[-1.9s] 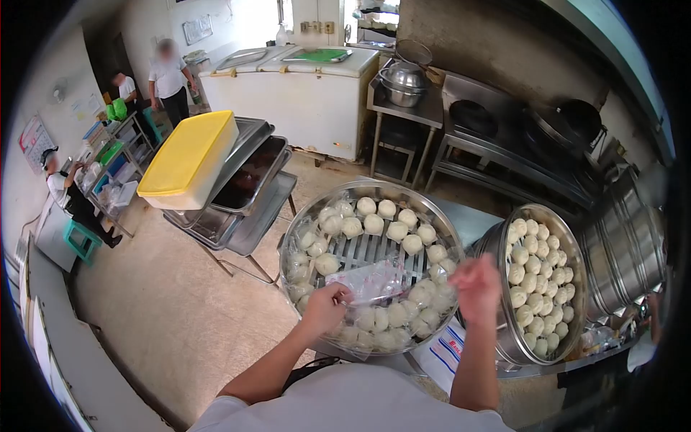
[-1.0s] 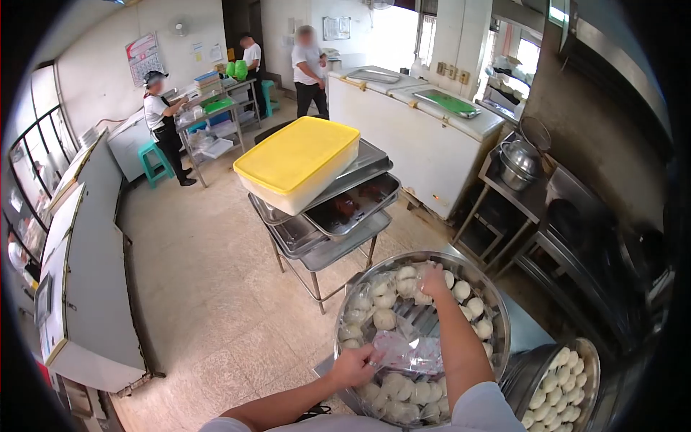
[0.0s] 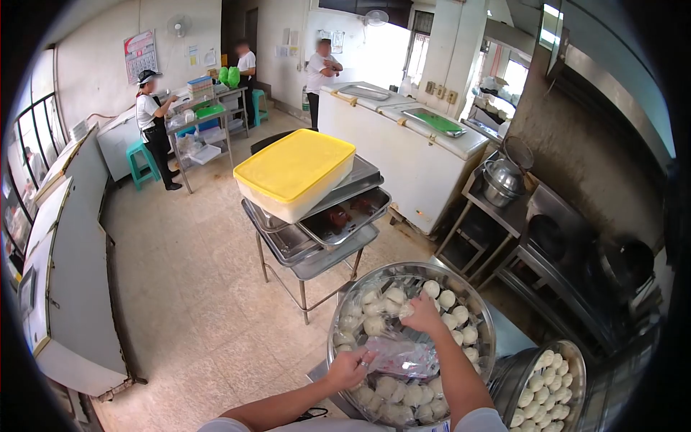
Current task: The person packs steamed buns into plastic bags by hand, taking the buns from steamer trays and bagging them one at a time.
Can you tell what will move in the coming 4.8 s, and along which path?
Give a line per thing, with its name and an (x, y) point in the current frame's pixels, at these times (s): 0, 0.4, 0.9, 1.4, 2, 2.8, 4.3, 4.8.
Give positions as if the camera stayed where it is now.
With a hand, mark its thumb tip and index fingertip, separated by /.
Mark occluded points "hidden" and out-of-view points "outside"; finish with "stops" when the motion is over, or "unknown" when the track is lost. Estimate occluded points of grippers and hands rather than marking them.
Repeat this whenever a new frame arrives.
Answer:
white steamed bun: (408, 311) (413, 316) (383, 340) (408, 390) outside (477, 431) (389, 370) (440, 395)
white steamed bun: hidden (405, 332) hidden hidden outside outside (376, 383) (432, 407)
clear plastic bag: hidden hidden (358, 341) (429, 360) (492, 412) (497, 410) (406, 343) (464, 375)
left hand: (373, 355)/(366, 361) (372, 355)/(366, 361) (349, 341)/(355, 350) (414, 368)/(431, 367) (479, 416)/(493, 420) (486, 416)/(495, 417) (388, 353)/(404, 353) (448, 378)/(458, 380)
right hand: (404, 322)/(412, 306) (409, 318)/(413, 312) (377, 349)/(388, 336) (416, 408)/(441, 388) outside (554, 430)/(543, 429) outside outside

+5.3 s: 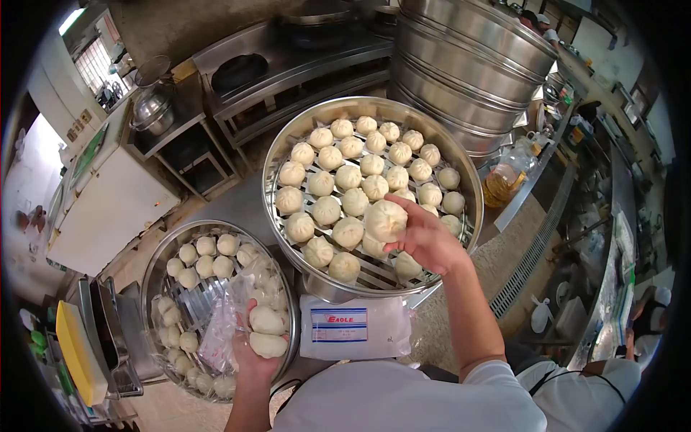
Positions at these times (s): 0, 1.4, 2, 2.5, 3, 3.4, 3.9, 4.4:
white steamed bun: (267, 320) (205, 360) (183, 393) (204, 366) (198, 379) (193, 356) (213, 387) (229, 365)
white steamed bun: (268, 345) (216, 375) (206, 387) (195, 397) (204, 397) (210, 397) (217, 397) hidden
clear plastic bag: (244, 297) (184, 353) (166, 370) (188, 351) (175, 353) (173, 348) (197, 369) (216, 368)
left hand: (232, 316)/(250, 302) (185, 366)/(192, 346) (168, 385)/(172, 369) (193, 360)/(195, 352) (181, 365)/(184, 347) (175, 365)/(176, 357) (192, 370)/(189, 366) (203, 375)/(205, 372)
right hand: (399, 234)/(385, 201) (383, 265)/(374, 235) (185, 411)/(164, 386) (203, 406)/(182, 384) (197, 400)/(172, 371) (184, 346)/(183, 339) (202, 394)/(196, 373) (215, 356)/(215, 354)

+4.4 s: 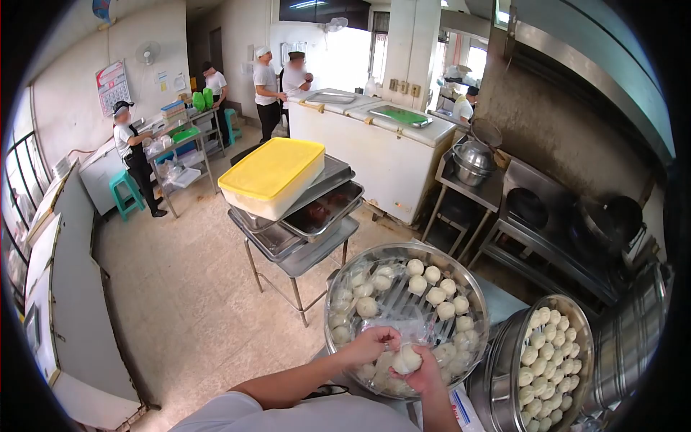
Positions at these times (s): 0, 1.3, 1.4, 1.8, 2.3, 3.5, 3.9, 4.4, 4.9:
white steamed bun: (407, 360) hidden hidden hidden hidden (394, 356) (403, 355) (421, 298) (408, 267)
clear plastic bag: (404, 352) (415, 337) (414, 337) (417, 342) (415, 345) (396, 355) (405, 353) (423, 297) (408, 266)
left hand: (396, 345)/(398, 346) (412, 346)/(414, 336) (410, 344)/(411, 335) (411, 352)/(413, 348) (414, 363)/(415, 360) (393, 332)/(401, 337) (409, 369)/(412, 342) (378, 351)/(377, 341) (373, 354)/(377, 348)
right hand: (416, 348)/(403, 344) (409, 342)/(413, 330) (406, 342)/(410, 332) (397, 353)/(403, 341) (398, 355)/(411, 334) (416, 355)/(416, 353) (410, 346)/(412, 345) (425, 280)/(427, 283) (413, 260)/(412, 262)

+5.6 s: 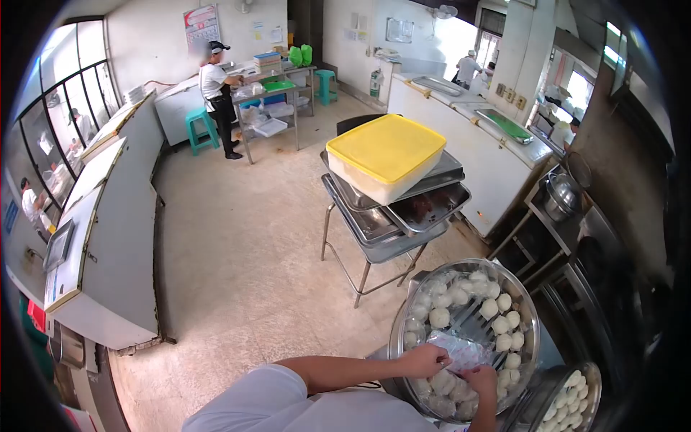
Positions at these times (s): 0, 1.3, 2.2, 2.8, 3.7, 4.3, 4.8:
clear plastic bag: hidden hidden (465, 374) (420, 271) (440, 293) (462, 292) (480, 361)
white steamed bun: (439, 318) (439, 318) (439, 318) (438, 317) (429, 328) hidden hidden
white steamed bun: (488, 309) (488, 309) (488, 309) (488, 309) (489, 306) (469, 328) (483, 383)
left hand: (448, 363)/(444, 364) (445, 364)/(443, 362) (465, 371)/(467, 364) (409, 284)/(418, 301) (430, 304)/(445, 311) (463, 309)/(476, 311) (475, 342)/(471, 339)
right hand: (466, 373)/(473, 376) (467, 368)/(471, 369) (486, 373)/(479, 372) (449, 311)/(455, 310) (486, 302)/(492, 304) (470, 331)/(485, 319) (491, 378)/(488, 364)

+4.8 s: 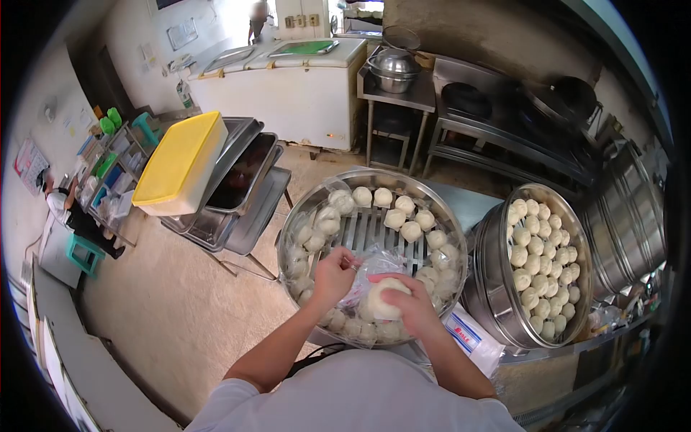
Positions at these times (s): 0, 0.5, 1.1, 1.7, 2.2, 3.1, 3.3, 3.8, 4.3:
clear plastic bag: (370, 279) (375, 286) (389, 270) (385, 279) (385, 276) (370, 295) (371, 292) (322, 248) (325, 253)
white steamed bun: (389, 298) (380, 294) (388, 266) hidden hidden hidden (371, 292) (329, 249) (329, 252)
left hand: (356, 262)/(350, 262) (380, 281)/(380, 281) (388, 307)/(388, 302) (378, 293)/(377, 286) (382, 295)/(380, 292) (370, 285)/(367, 278) (378, 291)/(374, 270) (323, 253)/(321, 241) (349, 277)/(346, 265)
right hand: (385, 292)/(376, 279) (383, 276)/(379, 261) (392, 260)/(391, 255) (373, 303)/(374, 293) (371, 295)/(372, 268) (373, 290)/(377, 285) (361, 281)/(364, 281) (408, 259)/(412, 257) (412, 255)/(416, 257)

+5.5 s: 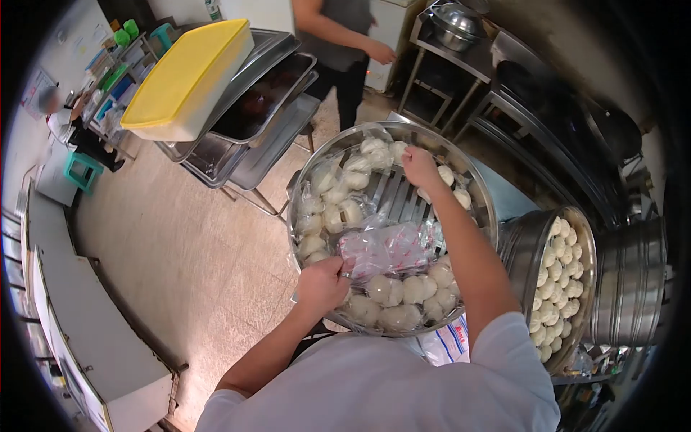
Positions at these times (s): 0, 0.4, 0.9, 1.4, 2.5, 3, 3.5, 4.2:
white steamed bun: (398, 152) (398, 161) (398, 179) (379, 186) (406, 290) (421, 260) hidden hidden
clear plastic bag: (362, 248) (361, 245) (363, 245) (359, 250) (412, 277) (427, 268) (425, 272) (421, 263)
left hand: (349, 268)/(340, 272) (351, 262)/(341, 270) (351, 261)/(340, 272) (344, 262)/(339, 259) (414, 299)/(418, 300) (416, 295)/(416, 290) (423, 285)/(423, 277) (414, 286)/(416, 281)
right hand: (404, 157)/(404, 154) (397, 167)/(402, 153) (413, 160)/(428, 153) (375, 191)/(385, 170) (427, 279)/(422, 261) (446, 262)/(440, 252) (412, 278)/(424, 263) (409, 274)/(419, 249)

